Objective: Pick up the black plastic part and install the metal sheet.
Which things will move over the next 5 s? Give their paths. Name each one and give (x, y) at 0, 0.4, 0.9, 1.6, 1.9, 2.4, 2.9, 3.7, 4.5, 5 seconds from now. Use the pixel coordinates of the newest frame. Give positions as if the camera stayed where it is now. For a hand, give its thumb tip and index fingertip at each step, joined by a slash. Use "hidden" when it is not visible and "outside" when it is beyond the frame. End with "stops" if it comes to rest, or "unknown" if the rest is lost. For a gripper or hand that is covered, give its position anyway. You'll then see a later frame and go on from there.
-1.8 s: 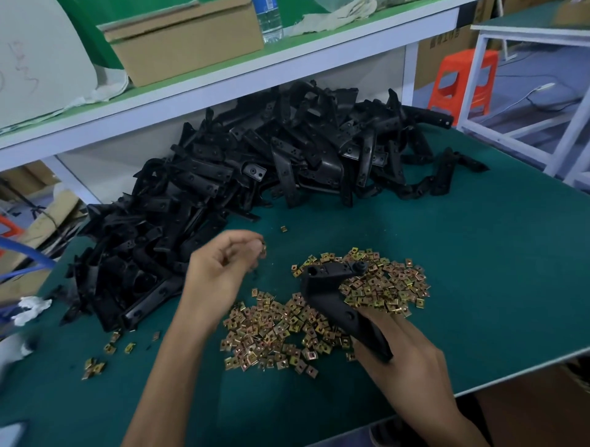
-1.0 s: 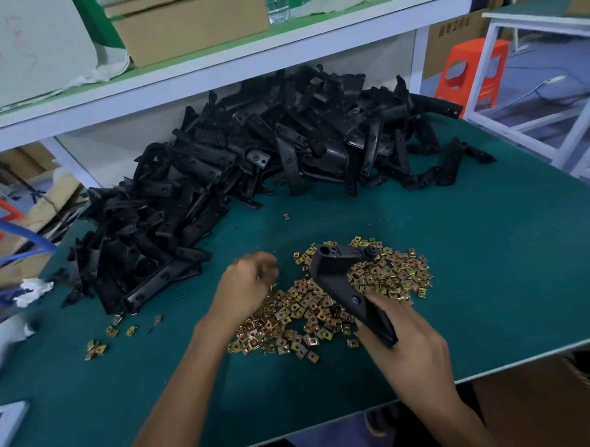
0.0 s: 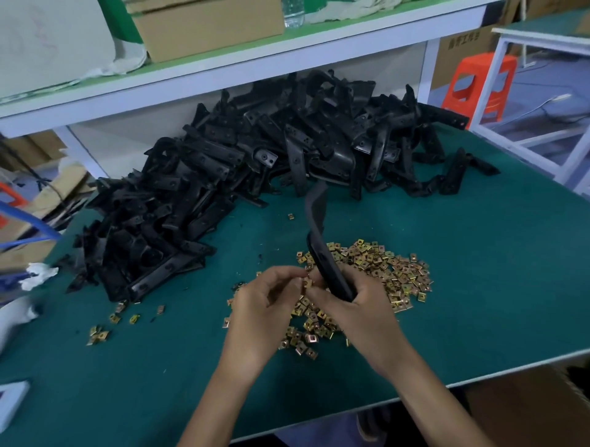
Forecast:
black angled plastic part: (323, 253) (328, 249) (325, 260) (297, 322) (297, 325) (297, 324) (301, 316) (316, 301) stops
small brass metal clip: (306, 281) (304, 286) (271, 288) (254, 283) (263, 293) (265, 300) (274, 294) (299, 270) stops
left hand: (296, 280)/(309, 272) (301, 296)/(308, 281) (281, 294)/(271, 285) (246, 285)/(253, 273) (257, 296)/(264, 286) (261, 300)/(268, 295) (284, 307)/(276, 280) (285, 297)/(280, 279) (291, 304)/(290, 292) (269, 286)/(277, 282)
right hand: (306, 288)/(311, 280) (309, 299)/(313, 292) (312, 290)/(322, 283) (309, 349)/(319, 320) (308, 351)/(318, 322) (308, 352)/(319, 326) (310, 342)/(325, 321) (318, 333)/(334, 308) stops

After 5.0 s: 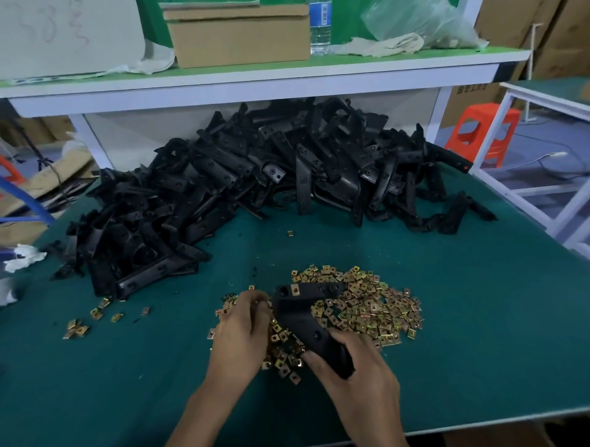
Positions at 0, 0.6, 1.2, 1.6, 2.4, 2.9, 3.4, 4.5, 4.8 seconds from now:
black angled plastic part: (308, 324) (323, 310) (306, 289) (302, 287) (300, 286) (345, 273) (330, 305) (291, 341) (291, 343)
small brass metal clip: (295, 289) (336, 268) hidden hidden hidden hidden (335, 265) hidden hidden
small brass metal clip: hidden (279, 307) (286, 320) (292, 316) (284, 315) hidden hidden (289, 294) (291, 298)
left hand: (262, 302)/(270, 299) (274, 309)/(283, 300) (278, 326)/(285, 312) (287, 322)/(297, 314) (276, 314)/(297, 304) (228, 285)/(239, 277) (253, 287)/(256, 290) (286, 293)/(294, 287) (287, 297)/(296, 292)
right hand: (305, 359)/(322, 335) (309, 349)/(323, 339) (294, 320)/(286, 317) (295, 316)/(286, 319) (283, 326)/(284, 310) (329, 298)/(337, 303) (328, 340)/(336, 334) (290, 377)/(313, 349) (290, 387)/(312, 352)

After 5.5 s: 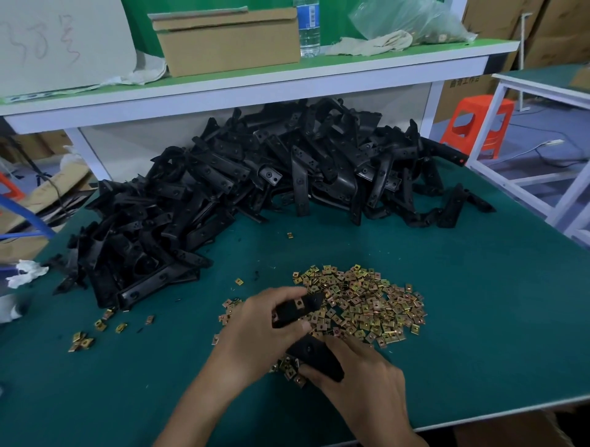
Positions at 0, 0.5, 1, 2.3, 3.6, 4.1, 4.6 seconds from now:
black angled plastic part: (154, 282) (154, 282) (154, 282) hidden (309, 339) (303, 344) (300, 348)
right hand: (297, 383)/(318, 352) (309, 385)/(333, 353) unknown

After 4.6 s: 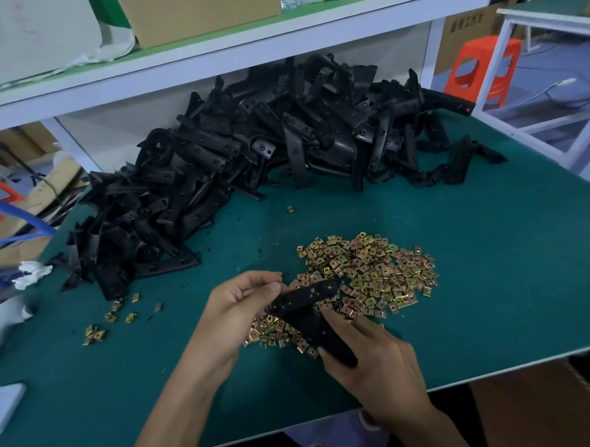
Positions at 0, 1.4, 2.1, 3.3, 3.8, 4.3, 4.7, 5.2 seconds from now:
small brass metal clip: hidden hidden hidden (283, 291) (286, 295) (290, 293) (296, 292) (288, 297)
left hand: (277, 289)/(283, 282) (196, 280)/(201, 272) (297, 244)/(297, 242) (279, 292)/(286, 287) (289, 303)/(294, 289) (292, 273)/(301, 280) (338, 259)/(332, 260) (296, 239)/(302, 238)

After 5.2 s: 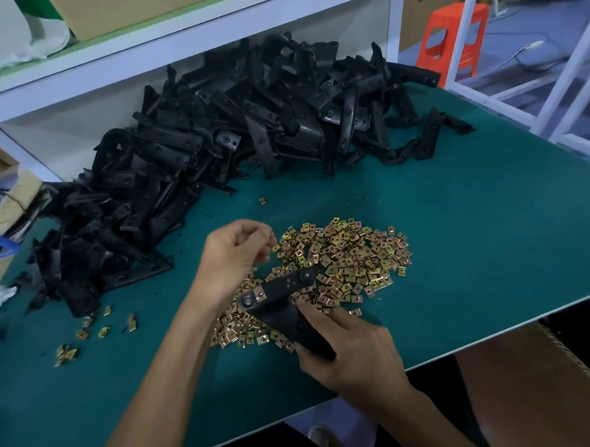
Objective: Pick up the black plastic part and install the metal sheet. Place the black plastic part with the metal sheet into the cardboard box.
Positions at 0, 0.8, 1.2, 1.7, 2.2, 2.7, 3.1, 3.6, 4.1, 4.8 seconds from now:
black angled plastic part: (284, 313) (282, 324) (283, 323) (284, 323) (286, 323) (394, 333) outside hidden hidden hidden
small brass metal clip: (259, 294) hidden hidden hidden (252, 302) (459, 348) outside hidden hidden hidden
small brass metal clip: (272, 241) (278, 278) (274, 279) (273, 278) (279, 287) (395, 294) outside hidden hidden hidden
left hand: (264, 232)/(270, 231) (274, 280)/(279, 272) (271, 284)/(278, 277) (267, 280)/(274, 273) (291, 307)/(281, 278) (404, 315)/(398, 291) outside (499, 383)/(529, 388) (292, 242)/(299, 236) unknown
right hand: (300, 349)/(298, 302) (296, 354)/(292, 306) (295, 354)/(291, 304) (294, 353)/(287, 304) (295, 351)/(288, 302) (386, 366)/(399, 313) outside outside (329, 339)/(325, 324) unknown

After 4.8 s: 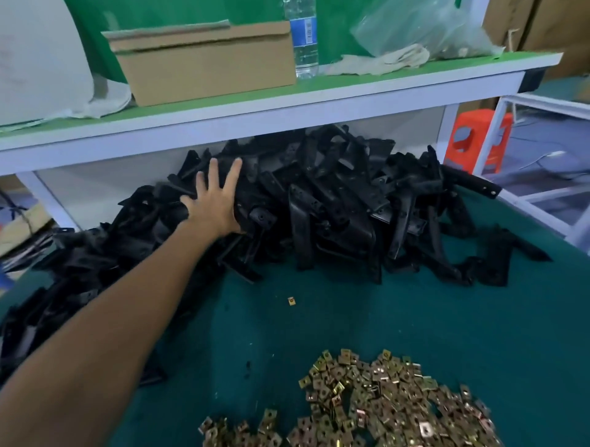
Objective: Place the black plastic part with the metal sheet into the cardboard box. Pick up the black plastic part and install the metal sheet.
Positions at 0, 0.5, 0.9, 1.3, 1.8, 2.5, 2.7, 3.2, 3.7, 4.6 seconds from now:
black angled plastic part: hidden hidden hidden (109, 367) outside outside outside outside outside outside

